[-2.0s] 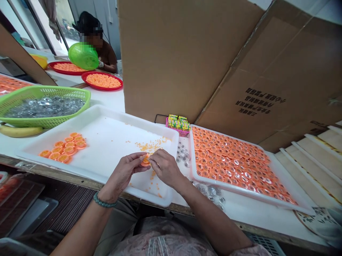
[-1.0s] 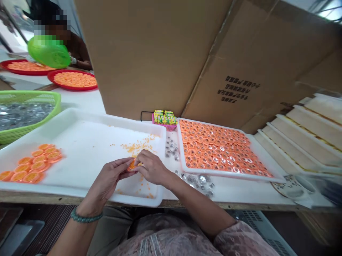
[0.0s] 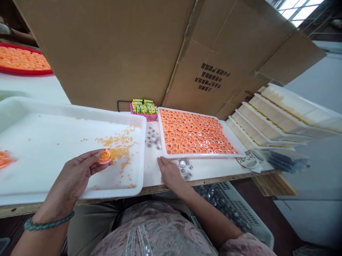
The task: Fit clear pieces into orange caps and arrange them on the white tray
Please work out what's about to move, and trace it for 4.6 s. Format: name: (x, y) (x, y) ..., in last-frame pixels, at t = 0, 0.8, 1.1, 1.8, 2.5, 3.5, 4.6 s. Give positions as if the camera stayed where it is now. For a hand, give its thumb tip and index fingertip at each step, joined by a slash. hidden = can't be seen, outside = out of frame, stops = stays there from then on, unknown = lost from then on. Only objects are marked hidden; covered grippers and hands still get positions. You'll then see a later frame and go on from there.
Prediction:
clear round plastic piece: hidden hidden hidden hidden (148, 162) (108, 154) (101, 154)
right hand: (164, 167)/(158, 162) (157, 165)/(153, 164) (154, 165)/(152, 164) (157, 165)/(153, 164) (148, 161)/(146, 154) (112, 155)/(114, 152) (104, 150)/(103, 152)

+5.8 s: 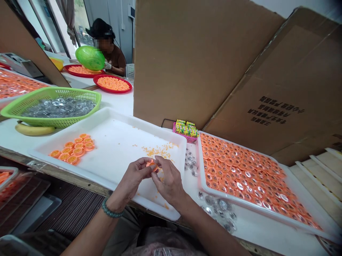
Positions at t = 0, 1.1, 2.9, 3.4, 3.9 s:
orange cap: (152, 166) (151, 165) (181, 168) hidden hidden
right hand: (156, 171)/(154, 156) (157, 173)/(162, 156) (183, 173)/(184, 169) (290, 166)/(289, 167) (270, 163)/(268, 169)

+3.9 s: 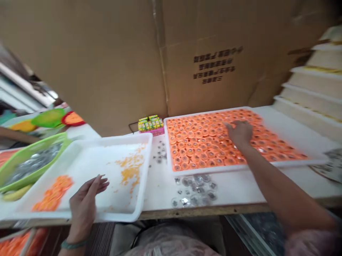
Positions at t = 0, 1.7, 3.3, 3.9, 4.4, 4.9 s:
pile of orange caps: (55, 193) (59, 190) (92, 172) (86, 178) stops
orange cap: hidden hidden (63, 174) (67, 173) (70, 172) (76, 175)
left hand: (100, 179)/(100, 178) (64, 184)/(60, 183) (99, 175)/(98, 166) (78, 171)/(75, 166) (76, 173)/(73, 173) (88, 174)/(88, 168)

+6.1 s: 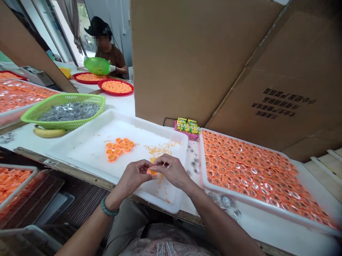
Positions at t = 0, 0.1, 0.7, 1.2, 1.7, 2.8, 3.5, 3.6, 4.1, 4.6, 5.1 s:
orange cap: (153, 171) (152, 171) (149, 164) (152, 164) (151, 161) (151, 162) (144, 166) (144, 166) (146, 164) (148, 163) (145, 164)
clear round plastic piece: hidden hidden hidden hidden (185, 183) (188, 181) (155, 164) (155, 163) (157, 162) (157, 161) (150, 163)
left hand: (157, 176)/(154, 169) (156, 176)/(154, 168) (154, 169)/(152, 160) (155, 168)/(153, 158) (155, 164)/(151, 156) (155, 165)/(151, 157) (152, 169)/(155, 159) (152, 169)/(155, 160) (154, 170)/(152, 160) (154, 168)/(152, 162) (153, 167)/(151, 162)
right hand: (153, 165)/(154, 166) (152, 164)/(153, 167) (156, 165)/(152, 164) (186, 172)/(181, 167) (186, 185)/(185, 187) (193, 183)/(192, 185) (159, 168)/(157, 168) (159, 167)/(156, 168) (163, 161)/(160, 163) (160, 160)/(161, 158) (151, 164)/(155, 163)

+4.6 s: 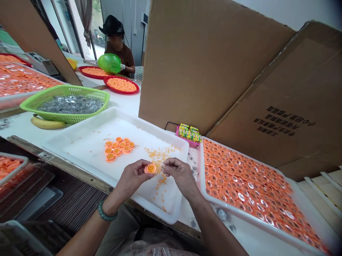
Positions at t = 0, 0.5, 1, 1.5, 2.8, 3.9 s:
clear round plastic piece: (159, 167) (152, 169) (150, 171) (154, 170) hidden (148, 162)
left hand: (155, 174)/(153, 167) (154, 173)/(152, 167) (155, 175)/(154, 168) (152, 171)/(152, 167) (134, 149)/(147, 161) (147, 158)/(149, 160)
right hand: (162, 166)/(163, 165) (153, 170)/(156, 169) (151, 168)/(154, 169) (154, 168)/(153, 167) (143, 166)/(138, 161) (157, 163)/(157, 162)

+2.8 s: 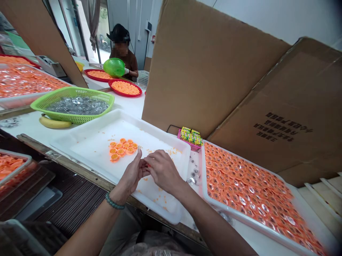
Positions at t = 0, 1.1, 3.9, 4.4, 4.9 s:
orange cap: hidden hidden hidden (132, 149) (134, 158)
left hand: (141, 149)/(153, 162) (152, 159)/(154, 161) (161, 168)/(157, 170) (153, 167)/(155, 174) (150, 164)/(152, 168)
right hand: (149, 166)/(145, 162) (163, 164)/(162, 162) (197, 156)/(196, 154) (130, 152)/(131, 147) (135, 160)/(133, 156)

